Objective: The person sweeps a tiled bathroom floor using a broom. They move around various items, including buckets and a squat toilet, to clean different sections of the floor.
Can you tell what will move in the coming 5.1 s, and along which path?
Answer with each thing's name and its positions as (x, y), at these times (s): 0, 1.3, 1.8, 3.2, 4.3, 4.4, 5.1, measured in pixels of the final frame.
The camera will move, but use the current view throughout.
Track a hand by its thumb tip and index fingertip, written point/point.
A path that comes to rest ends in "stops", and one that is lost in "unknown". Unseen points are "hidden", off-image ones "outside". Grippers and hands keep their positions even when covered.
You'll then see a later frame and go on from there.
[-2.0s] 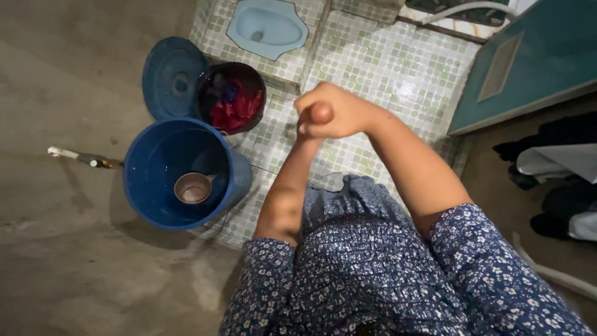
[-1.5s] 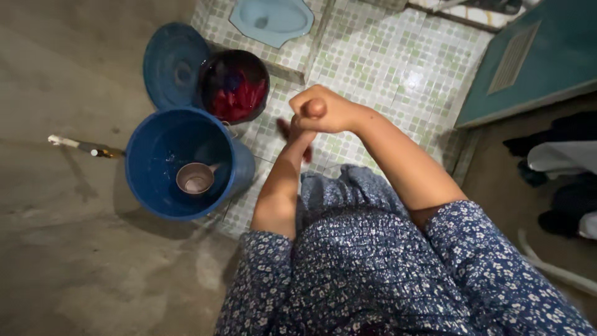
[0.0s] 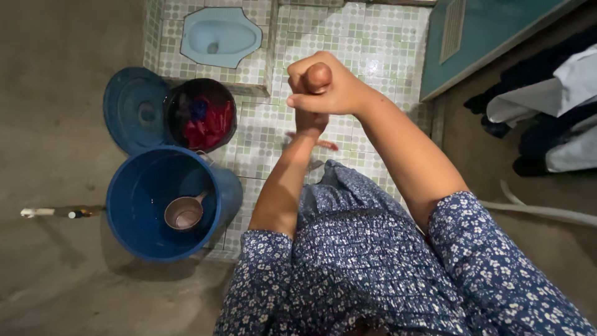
long-handled broom with reddish-brown head: (312, 110) (259, 122) (234, 101) (143, 121) (107, 107) (106, 104) (138, 91)
left hand: (326, 93)/(318, 83) (270, 102)/(270, 103) (250, 91)/(247, 89) (151, 104)/(148, 106) (112, 91)/(117, 95) (112, 88)/(116, 94) (152, 81)/(155, 90)
right hand: (294, 105)/(316, 97) (243, 117)/(247, 110) (219, 81)/(227, 67) (97, 110)/(100, 103) (64, 96)/(73, 89) (61, 88)/(70, 79) (88, 64)/(99, 56)

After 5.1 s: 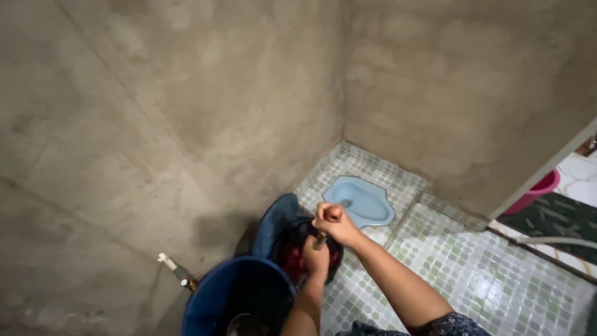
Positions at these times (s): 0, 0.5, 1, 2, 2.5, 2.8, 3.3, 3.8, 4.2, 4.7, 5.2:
long-handled broom with reddish-brown head: (318, 245) (354, 270) (383, 286) (397, 256) (398, 253) (389, 245) (394, 248) (396, 257) (424, 268) (410, 261) (434, 269)
left hand: (323, 235)/(320, 241) (358, 253)/(356, 253) (383, 272)/(379, 277) (405, 256)/(405, 255) (420, 258)/(413, 256) (402, 251)/(405, 252) (415, 256)/(411, 251) (415, 268)/(411, 271) (448, 278)/(445, 268) (427, 265)/(417, 266) (457, 268)/(451, 256)
right hand: (313, 223)/(324, 223) (351, 249)/(365, 247) (404, 258)/(414, 258) (418, 242)/(426, 241) (403, 240)/(411, 239) (403, 230)/(410, 231) (396, 228)/(406, 228) (411, 251)/(418, 251) (422, 258)/(427, 254) (439, 258)/(449, 258) (450, 253)/(461, 252)

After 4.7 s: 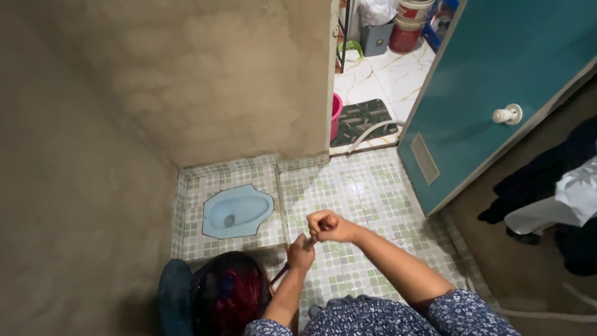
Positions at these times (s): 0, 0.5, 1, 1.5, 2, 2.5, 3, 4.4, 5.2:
long-handled broom with reddish-brown head: (302, 248) (320, 241) (315, 239) (342, 226) (329, 215) (326, 203) (309, 206) (335, 216) (393, 261)
left hand: (315, 235)/(310, 241) (332, 220)/(323, 213) (323, 227)/(322, 228) (354, 217)/(349, 211) (342, 213)/(338, 217) (344, 205)/(341, 193) (329, 207)/(327, 200) (358, 227)/(361, 227) (406, 279)/(400, 276)
right hand: (316, 236)/(322, 231) (320, 231)/(325, 223) (326, 228)/(333, 223) (346, 227)/(351, 220) (337, 199)/(342, 198) (327, 190)/(331, 187) (305, 193)/(308, 190) (332, 193)/(346, 197) (415, 265)/(427, 279)

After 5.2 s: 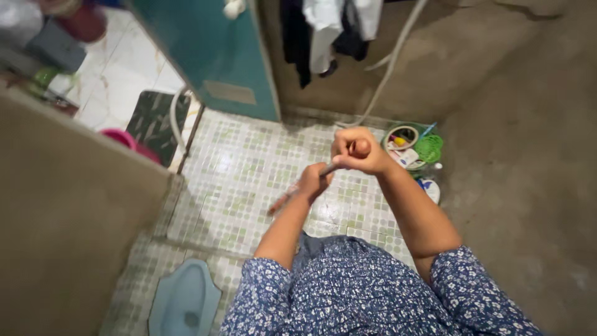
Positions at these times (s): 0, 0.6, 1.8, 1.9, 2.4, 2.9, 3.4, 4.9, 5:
long-handled broom with reddish-brown head: (317, 176) (357, 194) (340, 166) (348, 155) (377, 142) (356, 132) (414, 105) (434, 97) (449, 82)
left hand: (331, 172)/(327, 176) (365, 186)/(365, 191) (348, 164)/(342, 167) (357, 152)/(354, 155) (389, 139)/(390, 124) (362, 136)/(361, 138) (416, 99)/(420, 93) (421, 111)/(419, 112) (438, 97)/(436, 98)
right hand: (336, 162)/(350, 160) (368, 197)/(380, 192) (364, 166)/(376, 164) (378, 149)/(392, 147) (369, 129)/(383, 122) (390, 120)/(403, 120) (413, 75)/(426, 77) (491, 55)/(499, 59) (503, 35)/(513, 42)

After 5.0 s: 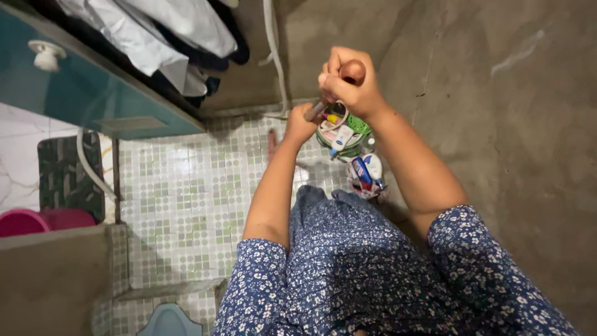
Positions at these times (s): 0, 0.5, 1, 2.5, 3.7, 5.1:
long-handled broom with reddish-brown head: (308, 115) (299, 106) (304, 84) (301, 101) (318, 162) (291, 244)
left hand: (319, 113)/(317, 113) (308, 107)/(304, 107) (322, 84)/(321, 82) (314, 103)/(314, 99) (327, 148)/(323, 144) (315, 210)/(314, 199)
right hand: (322, 82)/(339, 86) (300, 85)/(314, 84) (291, 50)/(307, 51) (302, 81)/(317, 80) (314, 167)/(327, 162) (275, 276)/(287, 273)

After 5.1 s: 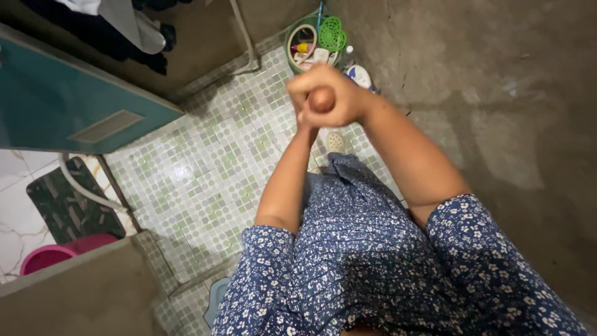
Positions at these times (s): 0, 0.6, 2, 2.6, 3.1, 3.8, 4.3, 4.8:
long-handled broom with reddish-brown head: (311, 116) (315, 124) (403, 140) (391, 142) (339, 167) (360, 193) (365, 203) (404, 218)
left hand: (321, 94)/(315, 84) (321, 109)/(314, 119) (408, 124)/(400, 112) (391, 129)/(388, 128) (347, 153)/(343, 151) (384, 171)/(389, 161) (375, 182)/(366, 183) (433, 206)/(434, 189)
right hand: (308, 114)/(319, 105) (340, 123)/(355, 114) (420, 150)/(434, 141) (436, 151)/(454, 148) (353, 186)/(365, 180) (357, 228)/(367, 222) (396, 226)/(409, 223) (412, 248)/(423, 244)

